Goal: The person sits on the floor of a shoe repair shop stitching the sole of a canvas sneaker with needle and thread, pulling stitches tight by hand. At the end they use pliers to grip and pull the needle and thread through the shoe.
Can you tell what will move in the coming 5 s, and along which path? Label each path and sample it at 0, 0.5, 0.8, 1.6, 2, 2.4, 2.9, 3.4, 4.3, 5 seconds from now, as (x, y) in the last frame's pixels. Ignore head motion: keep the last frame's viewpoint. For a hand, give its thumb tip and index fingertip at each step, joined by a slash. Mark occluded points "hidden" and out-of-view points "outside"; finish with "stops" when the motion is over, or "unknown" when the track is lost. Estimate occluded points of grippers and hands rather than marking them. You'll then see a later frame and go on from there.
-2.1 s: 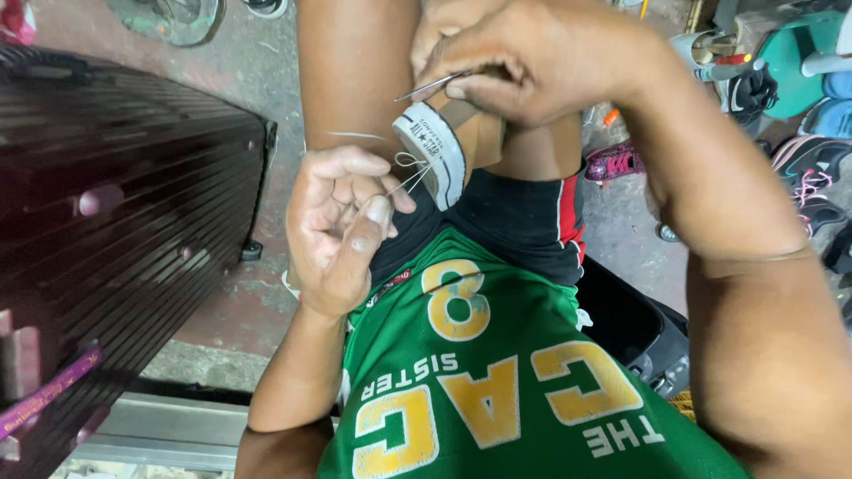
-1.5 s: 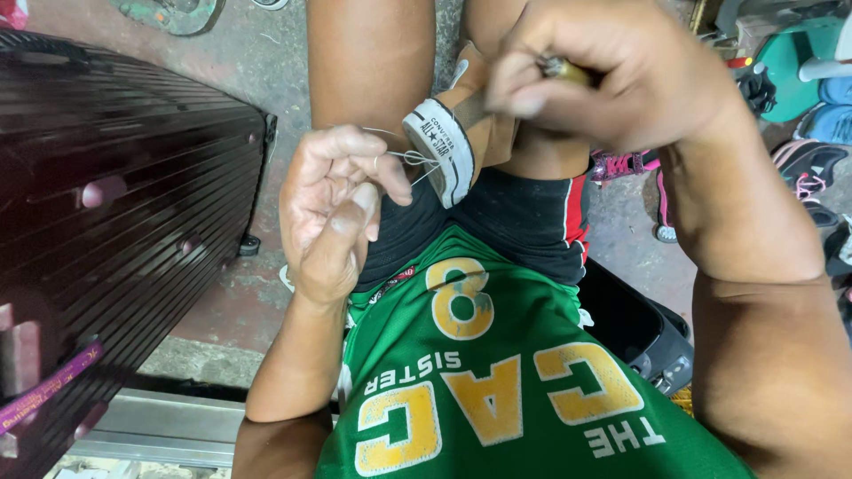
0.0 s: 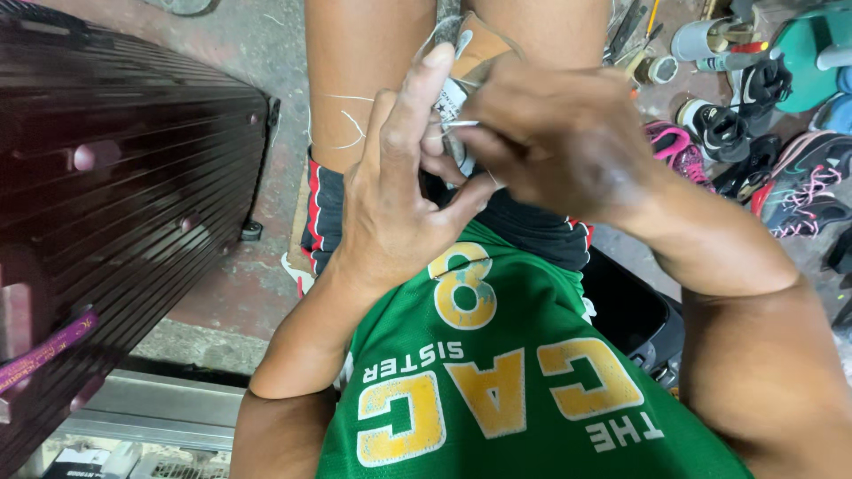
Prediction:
tan canvas sneaker: (466, 87) (434, 102) (446, 94) (461, 92) (458, 86) (468, 73) (442, 110) stops
stitching awl with yellowish handle: (469, 125) hidden hidden (520, 106) (510, 118) (518, 100) (510, 90) (529, 92) (565, 98) (504, 48)
white stitching thread: (487, 173) (469, 44) (447, 28) (377, 124) (407, 127) (390, 128) (423, 124) (399, 124) (486, 124) (429, 125)
left hand: (502, 184)/(428, 63) (469, 178)/(362, 37) (476, 179)/(380, 40) (301, 141)/(324, 148) (379, 143)/(343, 173) (299, 149)/(288, 163) (426, 137)/(401, 134) (380, 128)/(357, 162) (424, 141)/(378, 160) (387, 139)/(349, 170)
right hand: (476, 126)/(489, 119) (671, 16)/outside (513, 136)/(491, 108) (453, 136)/(463, 87) (453, 136)/(455, 88) (454, 124)/(455, 65) (499, 116)/(481, 62) (436, 130)/(452, 119) (507, 112)/(521, 129) (476, 53)/(492, 96)

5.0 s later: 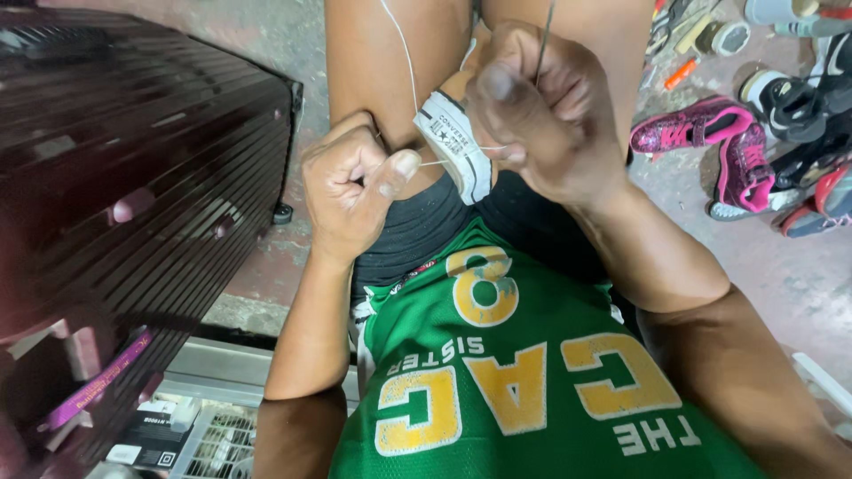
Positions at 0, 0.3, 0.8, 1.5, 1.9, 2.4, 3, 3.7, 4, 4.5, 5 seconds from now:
tan canvas sneaker: (462, 126) (462, 126) (477, 118) (486, 115) (481, 115) (486, 125) (486, 125) (479, 133) (482, 124) (486, 127) (478, 142)
stitching awl with yellowish handle: (539, 73) (757, 28) (499, 175) (500, 167) (501, 163) (562, 146) (568, 155) (511, 170) (525, 160) (620, 155) hidden
white stitching thread: (453, 158) (441, 163) (567, 70) (567, 70) (567, 70) (450, 162) (443, 173) (394, 157) (397, 153) (492, 152) (546, 154)
left hand: (409, 156)/(371, 184) (283, 144)/(283, 145) (474, 190)/(425, 105) (488, 184)/(426, 130) (484, 180)/(430, 119) (401, 157)/(396, 163) (406, 169)/(420, 147) (453, 182)/(447, 168) (463, 173)/(458, 164) (478, 187)/(448, 141) (489, 224)/(467, 194)
right hand: (507, 82)/(524, 122) (784, 5)/(752, 44) (526, 182)/(495, 164) (551, 187)/(514, 164) (526, 163)/(500, 153) (537, 157)/(535, 151) (531, 153)/(540, 154) (526, 178)/(538, 173) (503, 167)/(554, 162) (571, 160)/(651, 149) (579, 190)/(661, 173)

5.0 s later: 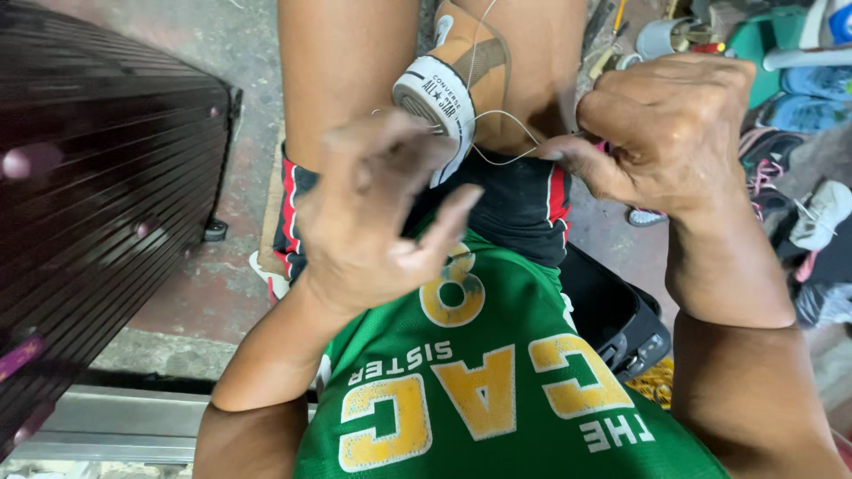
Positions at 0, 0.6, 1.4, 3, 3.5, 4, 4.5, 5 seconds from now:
tan canvas sneaker: (450, 87) (475, 89) (484, 89) (461, 93) (468, 89) (452, 76) (459, 80) (453, 84)
stitching awl with yellowish handle: hidden hidden hidden hidden hidden (513, 108) (535, 102) (523, 113)
white stitching thread: (506, 133) (434, 138) (485, 132) (471, 172) (471, 167) (424, 112) (449, 119) (415, 139)
left hand: (461, 185)/(441, 141) (405, 155)/(395, 136) (496, 179)/(440, 48) (495, 185)/(405, 54) (438, 178)/(395, 85) (433, 153)/(406, 112) (414, 139)/(406, 136) (333, 155)/(363, 172)
right hand: (545, 156)/(618, 138) (510, 82)/(487, 58) (561, 100)/(567, 92) (656, 46)/(647, 19) (518, 153)/(502, 109) (438, 140)/(469, 72) (459, 135)/(498, 64) (455, 123)/(480, 75)

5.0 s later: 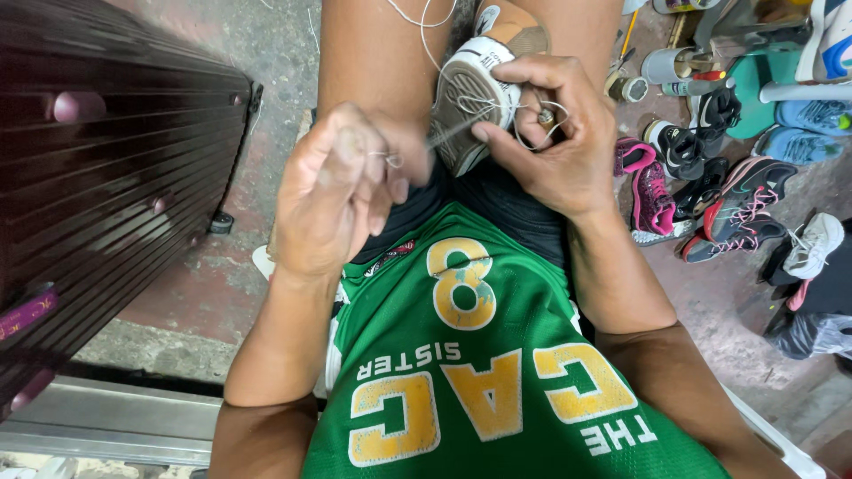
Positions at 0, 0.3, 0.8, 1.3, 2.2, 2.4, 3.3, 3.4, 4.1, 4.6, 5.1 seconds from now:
tan canvas sneaker: (489, 82) (481, 73) (494, 59) (480, 69) (480, 69) (480, 69) (482, 73) stops
stitching awl with yellowish handle: (547, 118) (530, 113) (551, 101) hidden hidden hidden (593, 74) (587, 82) (548, 130) (575, 98) (619, 110)
white stitching thread: (450, 130) (448, 123) (411, 120) (447, 117) (461, 123) (562, 91) (508, 43) (511, 10) (491, 136) (477, 111) (507, 97)
left hand: (376, 136)/(398, 158) (420, 129)/(385, 156) (282, 153)/(271, 155) (441, 143)/(420, 129) (459, 137)/(414, 153) (451, 126)/(417, 145) (445, 122)/(429, 102) (448, 122)/(431, 99) (457, 124)/(420, 132) (412, 125)/(390, 153) (455, 121)/(434, 98)
right hand: (480, 126)/(510, 79) (468, 118)/(489, 70) (478, 119)/(509, 57) (553, 45)/(535, 7) unknown

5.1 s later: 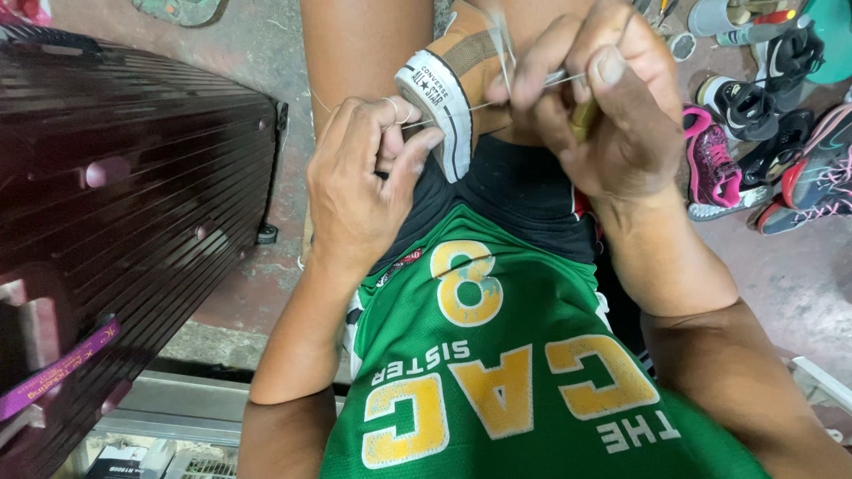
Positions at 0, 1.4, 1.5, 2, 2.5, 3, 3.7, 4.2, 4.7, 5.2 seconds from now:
tan canvas sneaker: (450, 90) (461, 92) (463, 86) (433, 85) (353, 51) (357, 60) (338, 138) (384, 93) (368, 166) (304, 103)
white stitching thread: (479, 106) outside outside outside outside outside outside outside outside outside
left hand: (434, 134)/(408, 118) (471, 151)/(404, 149) (474, 148)/(411, 141) (441, 136)/(387, 94) (250, 108)/(218, 76) (204, 43)/(258, 33) (214, 161)/(249, 109) (228, 95)/outside (211, 143)/(212, 2) (158, 57)/outside

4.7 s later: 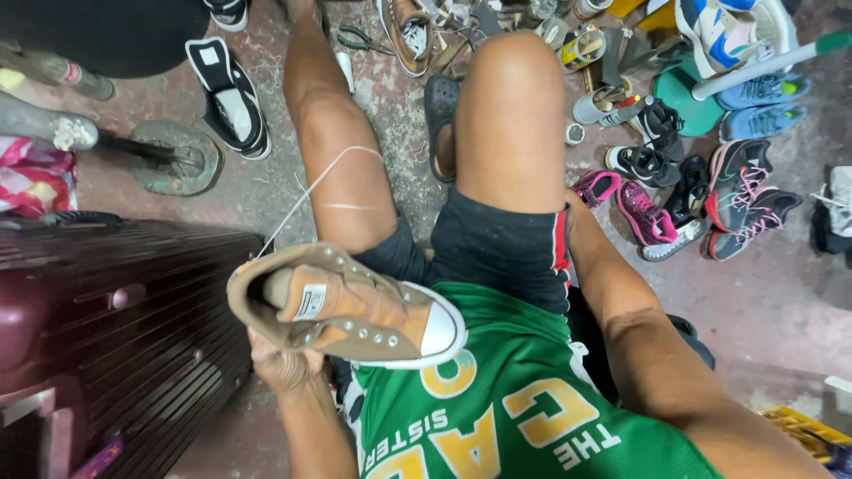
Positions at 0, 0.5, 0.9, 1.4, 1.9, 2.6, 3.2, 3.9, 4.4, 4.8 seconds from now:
tan canvas sneaker: (343, 306) (310, 281) (314, 285) (310, 329) (308, 343) (316, 342) (334, 332) (342, 326) (345, 310) (309, 235)
white stitching thread: (326, 169) (305, 173) (283, 179) (266, 210) (251, 226) (217, 226) (274, 249) (280, 249) (289, 235) hidden
left hand: (264, 313)/(257, 243) (231, 275)/(236, 222) (233, 262)/(243, 203) (205, 311)/(239, 248) (201, 321)/(229, 260) (214, 319)/(234, 267) (236, 306)/(255, 252) (245, 303)/(258, 245) (248, 289)/(266, 225) (244, 254)/(222, 194)
right hand: (503, 173)/(492, 175) (508, 227)/(508, 228) (493, 238)/(495, 236) (476, 244)/(479, 241) (458, 253)/(463, 249) (435, 250)/(443, 245) (428, 244)/(436, 239) (430, 253)/(441, 247) (447, 242)/(458, 237) (483, 215)/(496, 211)

